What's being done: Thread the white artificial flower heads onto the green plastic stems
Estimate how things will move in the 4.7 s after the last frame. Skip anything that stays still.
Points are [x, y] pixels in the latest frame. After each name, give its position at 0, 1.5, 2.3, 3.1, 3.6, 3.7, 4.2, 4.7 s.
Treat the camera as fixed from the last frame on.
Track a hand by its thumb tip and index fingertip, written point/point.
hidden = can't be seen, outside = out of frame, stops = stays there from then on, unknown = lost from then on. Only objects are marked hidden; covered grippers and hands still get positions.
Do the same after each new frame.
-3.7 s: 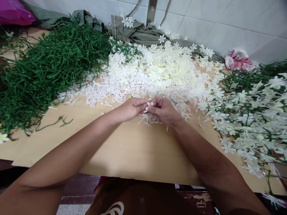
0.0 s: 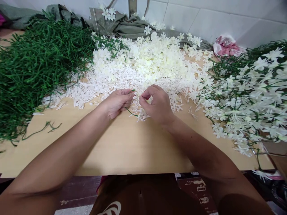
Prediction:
green forked plastic stem: [127, 108] [131, 112] [131, 115] [133, 116] [133, 117] [133, 117] [134, 114] [133, 113]
white flower head: [141, 118] [142, 125] [140, 129] [147, 124] [145, 125] [145, 125] [148, 121] [146, 121]
white flower head: [138, 97] [146, 95] [146, 97] [143, 107] [144, 107] [144, 107] [145, 101] [145, 101]
left hand: [141, 94]/[131, 97] [140, 95]/[132, 104] [143, 95]/[138, 105] [149, 102]/[138, 110] [149, 103]/[139, 112] [148, 103]/[139, 111] [146, 96]/[139, 106] [148, 98]/[140, 107]
right hand: [144, 96]/[146, 101] [144, 98]/[149, 98] [143, 101]/[149, 100] [139, 111]/[147, 107] [138, 111]/[148, 109] [138, 110]/[147, 108] [140, 106]/[148, 102] [141, 106]/[147, 102]

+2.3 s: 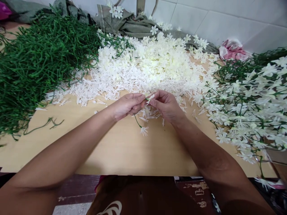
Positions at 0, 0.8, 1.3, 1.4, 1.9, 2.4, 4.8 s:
white flower head: [144, 130] [150, 125] [149, 126] [149, 126] [151, 122] [150, 122] hidden
white flower head: [151, 97] [148, 108] [148, 108] [148, 107] [150, 102] [150, 102] hidden
left hand: [149, 95]/[143, 106] [154, 103]/[143, 110] [154, 104]/[143, 112] [153, 104]/[142, 112] [151, 97]/[143, 106] [153, 99]/[144, 108] [142, 93]/[145, 97]
right hand: [148, 102]/[154, 101] [143, 112]/[151, 108] [143, 112]/[152, 110] [142, 111]/[151, 109] [145, 107]/[152, 103] [146, 107]/[152, 103] unknown

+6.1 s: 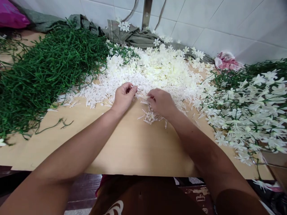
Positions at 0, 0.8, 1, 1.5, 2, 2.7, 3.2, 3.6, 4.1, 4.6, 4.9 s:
white flower head: hidden [136, 89] [137, 89] [139, 90] [140, 92] [144, 93] [146, 94] [151, 98] [147, 100] [152, 97] [151, 97]
green forked plastic stem: hidden hidden hidden hidden hidden hidden hidden hidden hidden [111, 55] [139, 95]
left hand: [137, 87]/[134, 91] [138, 90]/[137, 88] [139, 91]/[139, 90] [140, 92]/[140, 91] [141, 93]/[141, 92] [144, 91]/[144, 90] [143, 94]/[142, 95] [131, 88]/[132, 90] [81, 64]/[81, 69] [111, 43]/[112, 48] [140, 93]/[136, 90]
right hand: [150, 98]/[148, 97] [148, 105]/[144, 105] [150, 97]/[147, 96] [153, 90]/[152, 92] [147, 92]/[147, 96] [147, 92]/[151, 94] [142, 96]/[148, 92] [147, 94]/[151, 97] [144, 99]/[148, 101] [149, 95]/[152, 97] [155, 93]/[154, 93]

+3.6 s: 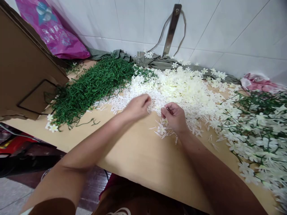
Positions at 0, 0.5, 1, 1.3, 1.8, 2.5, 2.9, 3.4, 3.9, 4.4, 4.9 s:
white flower head: [163, 111] [160, 112] [164, 111] [164, 110] [163, 110] [160, 112] [157, 113] [159, 115] [160, 117] [157, 115] [159, 112]
green forked plastic stem: hidden hidden [136, 78] [153, 108] [156, 112] [156, 115] [154, 116] [156, 118] [156, 119] [154, 118] [156, 116]
left hand: [148, 101]/[148, 103] [115, 82]/[114, 85] [137, 70]/[138, 73] [154, 106]/[151, 103] [158, 110]/[155, 114] [160, 114]/[157, 118] [157, 114]/[150, 119] [163, 117]/[151, 121] [162, 117]/[153, 122] [162, 116]/[153, 121] [162, 112]/[154, 119]
right hand: [160, 108]/[164, 110] [158, 111]/[161, 113] [162, 109]/[165, 111] [166, 108]/[167, 107] [163, 109]/[163, 111] [158, 110]/[163, 113] [154, 116]/[161, 117] [156, 119]/[160, 118] [156, 121]/[161, 119] [153, 119]/[159, 117] [160, 114]/[162, 113]

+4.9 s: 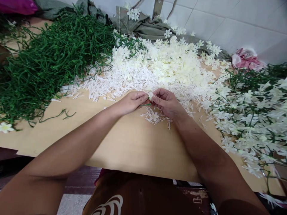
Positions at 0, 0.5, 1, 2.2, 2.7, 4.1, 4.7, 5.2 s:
white flower head: [151, 96] [158, 92] hidden [145, 102] [148, 101] [146, 105] stops
green forked plastic stem: [148, 101] [150, 93] [132, 80] [136, 98] [139, 96] [137, 97] stops
white flower head: hidden hidden hidden [149, 88] [148, 90] [147, 92] [146, 90] [146, 93]
left hand: [154, 96]/[144, 105] [148, 97]/[149, 93] [137, 77]/[132, 81] [146, 93]/[145, 91] [141, 94]/[148, 86] [145, 94]/[141, 95] stops
right hand: [152, 98]/[154, 97] [157, 89]/[161, 91] [149, 97]/[153, 92] [151, 91]/[147, 86] [148, 92]/[150, 91] [150, 91]/[153, 94] [146, 92]/[145, 90] [147, 89]/[150, 92]

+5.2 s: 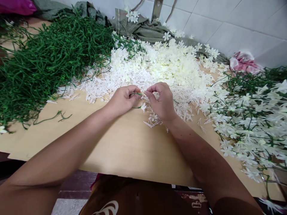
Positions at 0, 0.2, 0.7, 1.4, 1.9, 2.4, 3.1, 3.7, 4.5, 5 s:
green forked plastic stem: [135, 100] [136, 99] [133, 98] [133, 100] [133, 100] [133, 100] [133, 100] [132, 103] [132, 106] [133, 106]
left hand: [141, 97]/[140, 97] [143, 97]/[141, 98] [142, 94]/[142, 93] [139, 96]/[140, 96] [141, 97]/[141, 100] [140, 96]/[140, 98] [140, 97]/[140, 97] [143, 98]/[142, 99] [146, 93]/[133, 100] [146, 91]/[135, 100]
right hand: [145, 91]/[148, 94] [145, 92]/[148, 95] [143, 90]/[148, 93] [135, 103]/[142, 94] [139, 95]/[145, 96] [138, 95]/[144, 96] [139, 97]/[145, 91] [140, 96]/[145, 95] [140, 95]/[148, 97] [139, 98]/[147, 98]

